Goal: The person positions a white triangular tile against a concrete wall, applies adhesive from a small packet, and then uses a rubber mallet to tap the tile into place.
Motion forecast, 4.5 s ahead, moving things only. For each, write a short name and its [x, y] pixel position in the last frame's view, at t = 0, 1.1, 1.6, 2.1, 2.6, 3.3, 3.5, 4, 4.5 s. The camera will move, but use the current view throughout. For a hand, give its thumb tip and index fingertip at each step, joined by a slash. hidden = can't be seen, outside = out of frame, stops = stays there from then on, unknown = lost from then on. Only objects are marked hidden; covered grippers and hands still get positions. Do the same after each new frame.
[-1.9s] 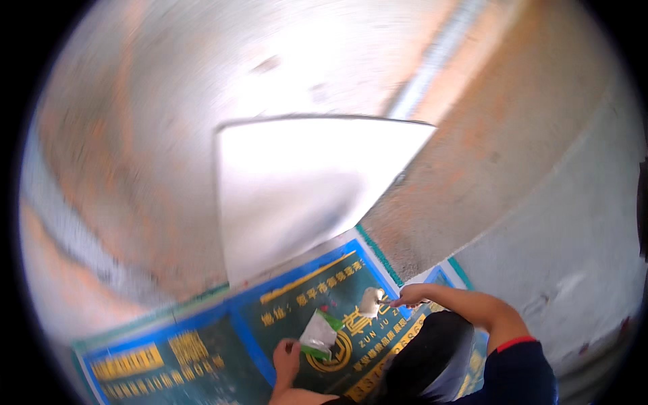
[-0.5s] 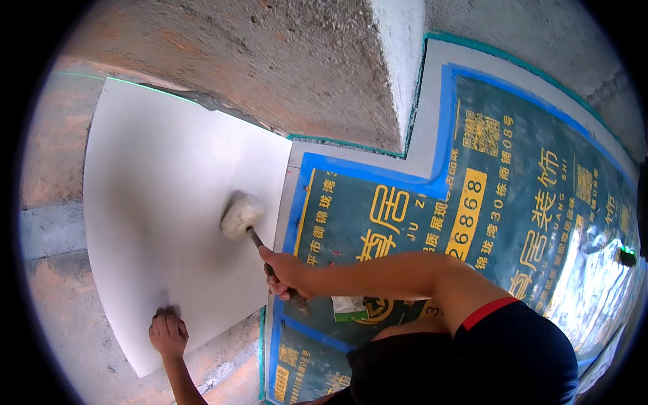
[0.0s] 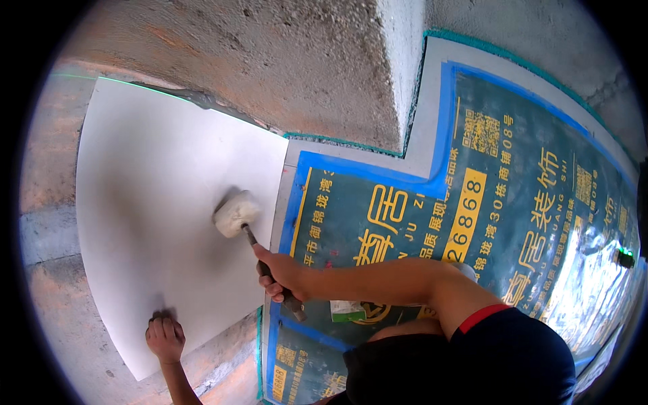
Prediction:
white-headed rubber mallet: [249, 235] [289, 219] [312, 237] [347, 239] stops
left hand: [168, 320]/[166, 320] [174, 320]/[174, 324] [171, 316]/[167, 309] [150, 329]/[147, 333] [153, 327]/[152, 334] [156, 328]/[155, 334] [156, 329]/[156, 333] [164, 312]/[166, 317] [152, 325]/[157, 328]
right hand: [255, 245]/[265, 273] [290, 229]/[287, 254] [329, 257]/[337, 250] [318, 247]/[316, 238] [281, 283]/[283, 280] [276, 283]/[280, 281] [287, 285]/[290, 282] [345, 270]/[351, 262] [389, 285]/[396, 281]

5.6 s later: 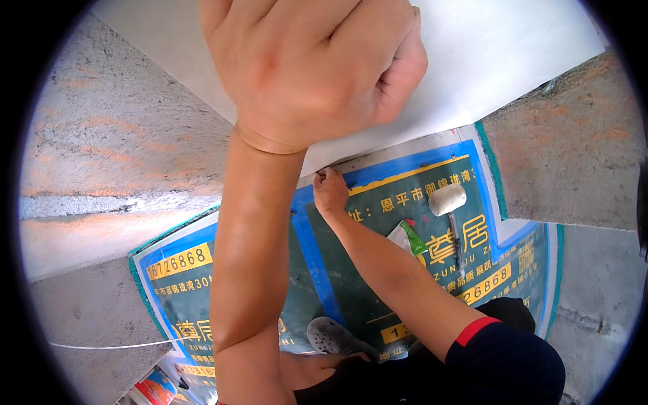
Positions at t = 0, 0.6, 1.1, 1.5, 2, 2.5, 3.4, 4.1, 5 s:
left hand: [391, 14]/[382, 22] [382, 21]/[381, 22] [350, 18]/[345, 20] [385, 10]/[386, 18] [469, 37]/[458, 41] [474, 10]/outside unknown
right hand: [317, 175]/[321, 176] [319, 175]/[322, 175] [312, 185]/[315, 183] [359, 164]/[360, 162] [436, 218]/[435, 205] [509, 377]/[513, 364] [524, 379]/[531, 366] [523, 390]/[534, 377] [512, 381]/[513, 367]

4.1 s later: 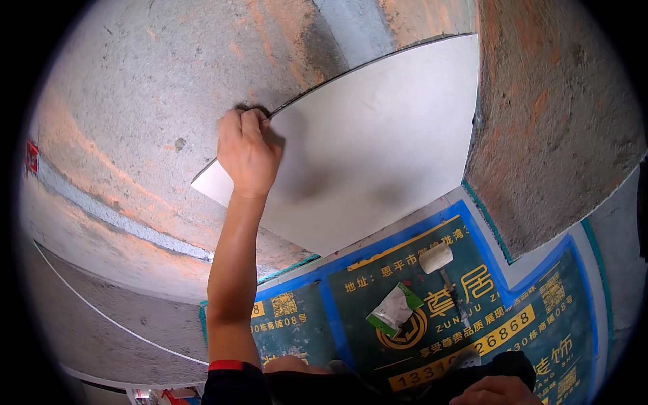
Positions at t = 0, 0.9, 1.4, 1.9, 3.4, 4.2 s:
left hand: [260, 127]/[262, 121] [305, 152]/[268, 122] [357, 305]/[367, 294] [342, 329]/[350, 321] [597, 221]/[590, 142] outside
right hand: outside/[460, 403] outside/[445, 391] outside/[452, 399] outside/[436, 392] [483, 372]/[471, 378] outside

